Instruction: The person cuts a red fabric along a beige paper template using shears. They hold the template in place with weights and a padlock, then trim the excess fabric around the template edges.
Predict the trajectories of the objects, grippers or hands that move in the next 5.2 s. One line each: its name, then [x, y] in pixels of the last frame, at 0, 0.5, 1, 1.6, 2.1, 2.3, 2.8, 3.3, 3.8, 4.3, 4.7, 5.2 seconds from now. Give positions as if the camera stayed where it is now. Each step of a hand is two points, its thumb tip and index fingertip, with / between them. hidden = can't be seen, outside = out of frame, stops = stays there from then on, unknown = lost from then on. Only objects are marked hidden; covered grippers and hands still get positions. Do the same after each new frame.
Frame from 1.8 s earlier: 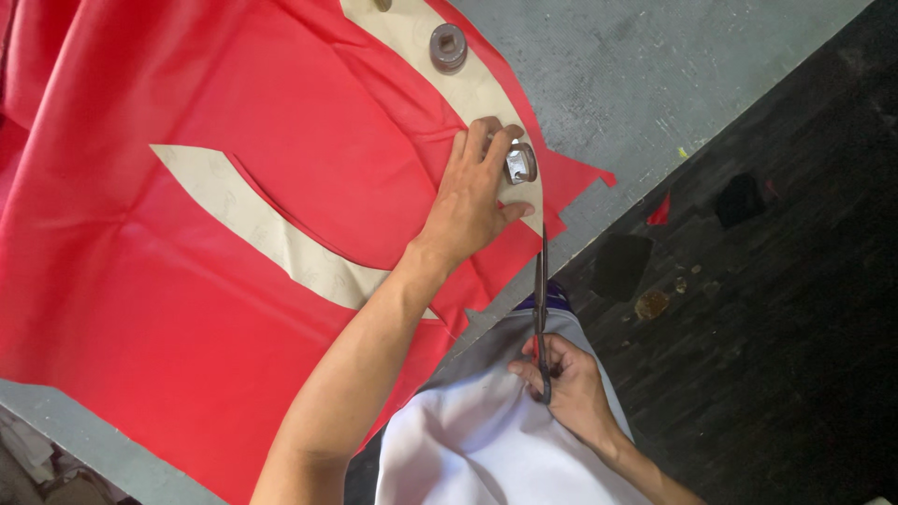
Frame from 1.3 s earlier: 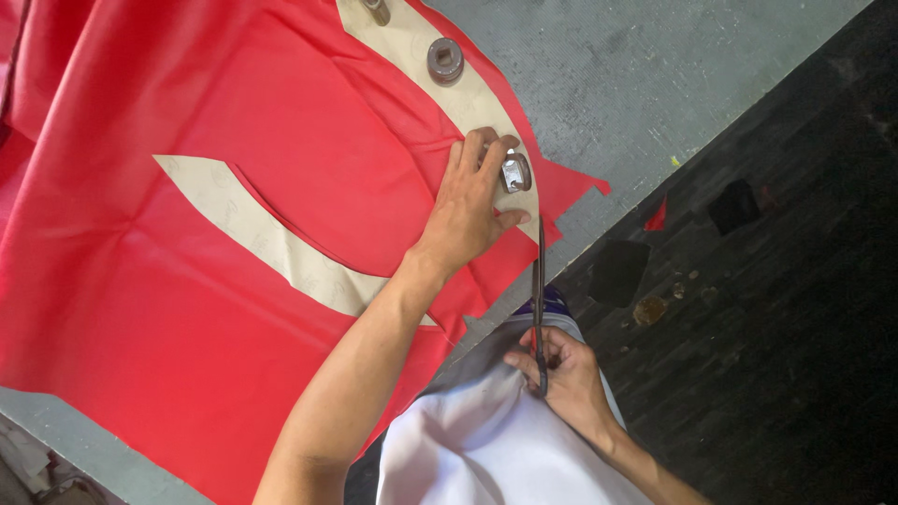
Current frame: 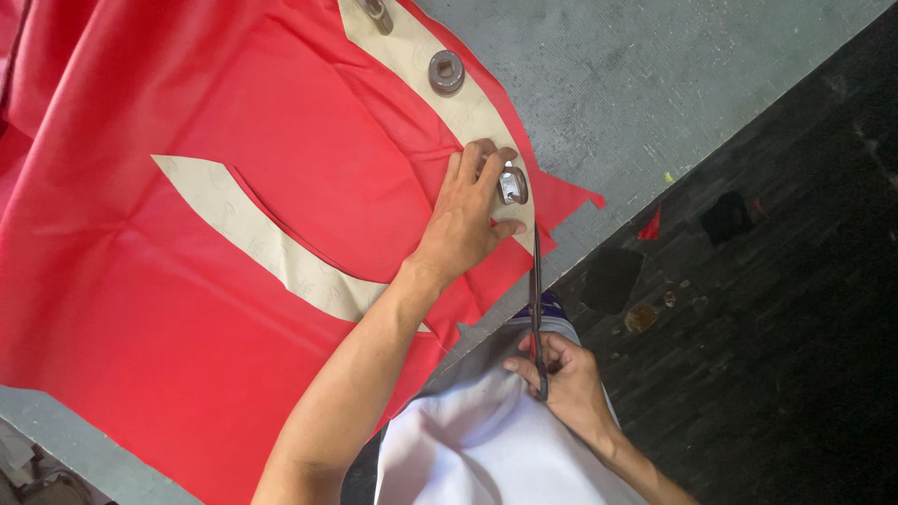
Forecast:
black shears: [537, 313] [542, 300] [551, 284] [560, 268] [558, 255] [570, 260] [569, 263] [569, 258] [592, 259] [575, 244] [575, 237] [574, 230]
grey long-shackle padlock: [512, 185] [512, 185] [512, 185] [512, 185] [516, 174] [513, 163] [487, 167] [499, 168] stops
left hand: [518, 233]/[516, 153] [520, 232]/[517, 154] [522, 226]/[517, 145] [524, 222]/[521, 142] [537, 220]/[516, 132] [523, 194]/[515, 129] [489, 192]/[476, 139] [516, 181]/[498, 121] [526, 183]/[515, 126] [527, 188]/[519, 131] [528, 194]/[518, 136] [530, 198]/[516, 132]
right hand: [508, 364]/[519, 353] [516, 353]/[529, 342] [529, 338]/[544, 325] [536, 316]/[551, 302] [541, 307]/[555, 295] [552, 315]/[567, 300] [558, 319]/[571, 309] [556, 314]/[569, 305] [579, 312]/[587, 304] [563, 295]/[567, 283] [564, 293]/[569, 279] [559, 282]/[567, 268]

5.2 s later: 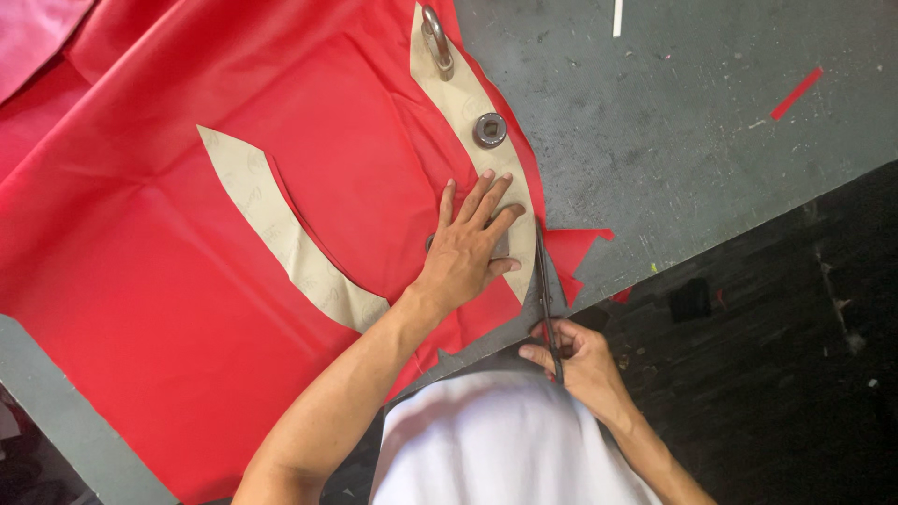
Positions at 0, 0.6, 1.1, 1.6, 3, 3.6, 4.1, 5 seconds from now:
black shears: [547, 307] [550, 300] [557, 283] [559, 273] [562, 252] [565, 240] [564, 222] [559, 209]
left hand: [517, 270]/[520, 211] [520, 267]/[524, 207] [523, 265]/[526, 201] [521, 266]/[521, 196] [504, 163]/[488, 84] [506, 162]/[495, 108] [507, 158]/[496, 113] [505, 168]/[498, 98]
right hand: [523, 352]/[533, 339] [523, 347]/[539, 340] [531, 330]/[546, 320] [535, 319]/[553, 309] [542, 295]/[558, 288] [545, 290]/[561, 281] [545, 273]/[562, 266] [544, 262]/[558, 254]

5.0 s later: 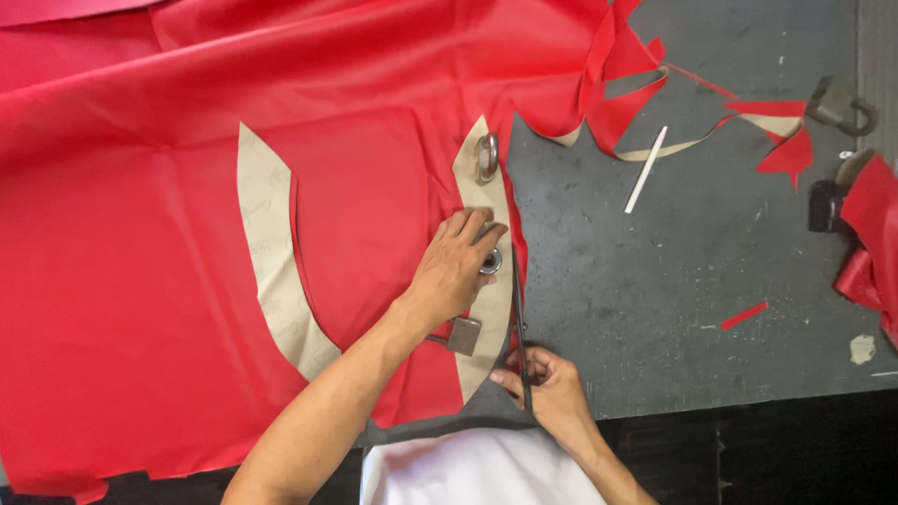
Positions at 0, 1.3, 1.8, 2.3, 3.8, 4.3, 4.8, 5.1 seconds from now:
black shears: [521, 331] [523, 321] [524, 321] [526, 319] [523, 299] [521, 293] [522, 285] [522, 284]
yellow-label padlock: [485, 159] [485, 159] [485, 159] [485, 159] [484, 169] [472, 176] stops
left hand: [490, 282]/[505, 227] [493, 227]/[496, 223] [494, 229]/[498, 225] [495, 228]/[498, 224] [494, 194]/[478, 138] [490, 192]/[472, 145] [489, 193]/[474, 136] [489, 189]/[473, 145]
right hand: [495, 376]/[508, 371] [497, 367]/[509, 361] [498, 365]/[510, 361] [499, 364]/[510, 358] [500, 349]/[512, 344] [499, 343]/[517, 338] [500, 333]/[517, 330] [501, 332]/[517, 329]

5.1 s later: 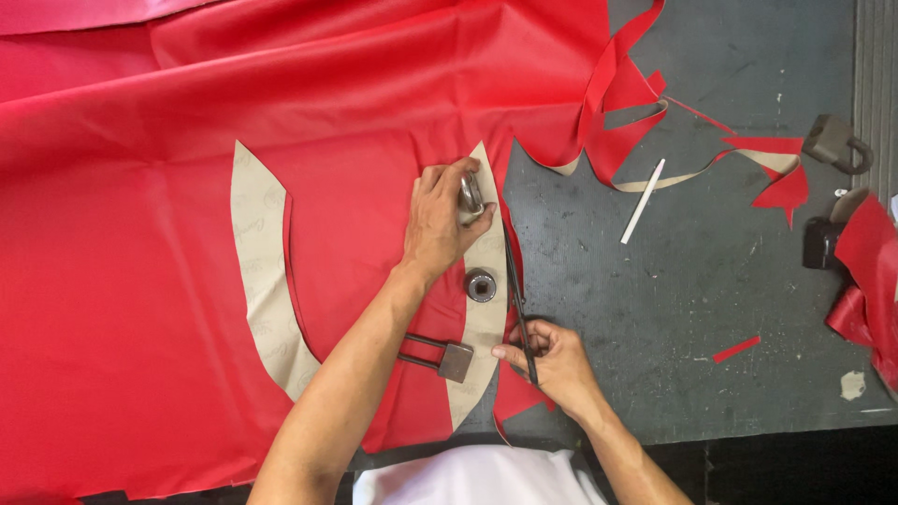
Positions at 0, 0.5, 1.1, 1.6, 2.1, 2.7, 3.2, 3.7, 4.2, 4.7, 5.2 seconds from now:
black shears: [518, 304] [522, 301] [520, 291] [519, 286] [519, 272] [517, 256] [521, 248] [517, 236] [512, 224] [555, 293] [570, 370]
yellow-label padlock: [469, 196] [471, 193] [473, 192] [472, 196] [472, 194] [472, 196] [472, 196] [470, 198] [470, 197] [492, 180] [522, 159]
red fabric strip with triangular end: [515, 394] [515, 394] [515, 394] [515, 394] [515, 394] [515, 394] [515, 394] [515, 394] [515, 394] [515, 394] [546, 333]
left hand: [489, 210]/[476, 167] [490, 207]/[477, 163] [491, 208]/[477, 165] [492, 208]/[477, 167] [491, 207]/[476, 165] [490, 208]/[475, 166] [491, 208]/[475, 165] [491, 209]/[475, 164] [491, 208]/[475, 163] [499, 208]/[493, 153] [518, 196]/[515, 142]
right hand: [495, 351]/[512, 348] [498, 346]/[511, 342] [496, 338]/[509, 336] [496, 331]/[509, 329] [497, 317]/[511, 313] [496, 301]/[515, 295] [498, 294]/[515, 288] [497, 284]/[512, 279] [493, 270]/[508, 266] [550, 346]/[562, 342] [563, 422]/[574, 410]

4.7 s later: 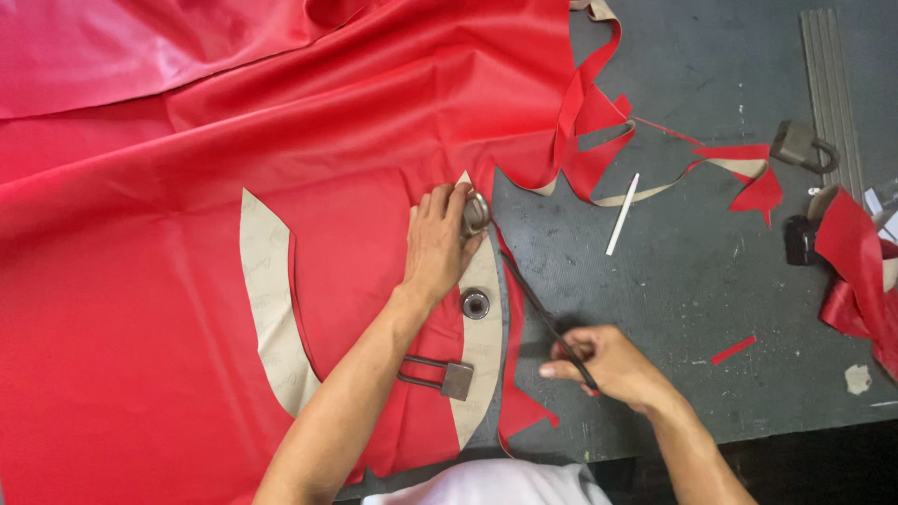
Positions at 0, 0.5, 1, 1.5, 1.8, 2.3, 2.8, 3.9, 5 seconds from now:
black shears: [544, 314] [571, 390] [604, 369] [595, 377] [579, 384] [536, 431] [525, 454] [524, 497] outside
grey long-shackle padlock: [443, 377] [443, 377] [443, 377] [443, 377] [443, 377] [442, 381] [442, 374] [502, 377] [502, 377]
yellow-label padlock: [476, 213] [504, 192] [484, 205] stops
round metal socket weight: [474, 303] [474, 303] [484, 290] [493, 289] [492, 287] [481, 299] stops
red fabric strip with triangular end: [518, 408] [535, 350] [582, 314] stops
left hand: [481, 238]/[469, 188] [500, 226]/[490, 177] [509, 324]/[489, 268] [485, 305]/[503, 274] [486, 317]/[485, 278] [428, 394]/[433, 361] [463, 396]/[441, 355] [443, 419]/[465, 403] [439, 438]/[471, 417]
right hand: [544, 366]/[557, 362] [568, 445]/[580, 432] [586, 416]/[597, 410] [578, 429]/[591, 420] [565, 437]/[577, 426] [542, 493]/[552, 471] outside/[548, 498] outside outside

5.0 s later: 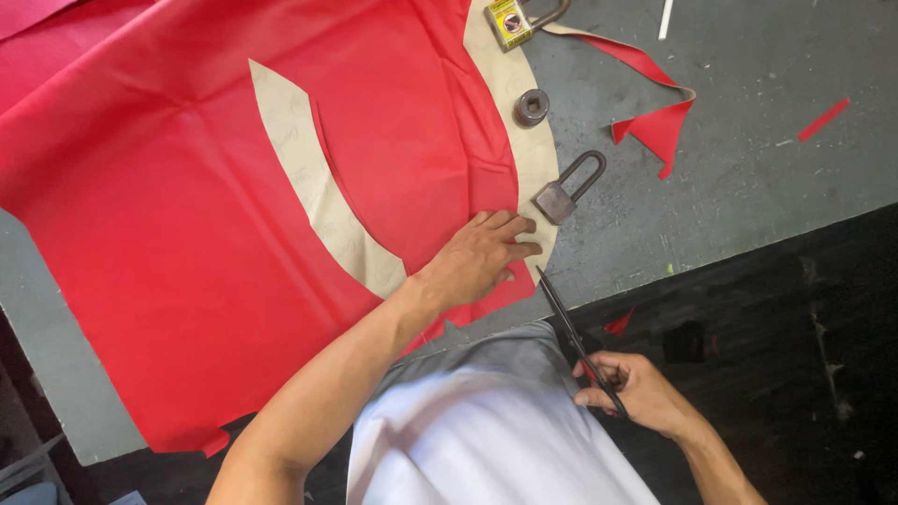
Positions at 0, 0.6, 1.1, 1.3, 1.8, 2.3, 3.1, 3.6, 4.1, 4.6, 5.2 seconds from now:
black shears: [577, 341] [568, 366] [566, 360] [565, 361] [557, 344] [552, 333] [545, 335] [538, 337] [502, 361] [489, 295] [491, 287]
grey long-shackle padlock: [565, 189] [565, 189] [565, 189] [565, 189] [565, 189] [565, 189] [565, 190] [583, 209] [558, 210] stops
left hand: [509, 278]/[538, 252] [509, 287]/[536, 262] [509, 286]/[537, 262] [509, 287]/[536, 262] [495, 267]/[538, 246] [478, 265]/[537, 237] [539, 235]/[559, 187] [542, 253]/[582, 196] [544, 260]/[598, 201] [532, 266]/[593, 202] [549, 277]/[595, 204]
right hand: [576, 400]/[577, 380] [555, 417]/[566, 397] [551, 415]/[566, 398] [552, 415]/[562, 399] [548, 403]/[556, 387] [541, 386]/[548, 372] [528, 369]/[538, 358] [517, 367]/[528, 359] [478, 359]/[479, 364] [455, 365]/[456, 363] [454, 359]/[452, 351]

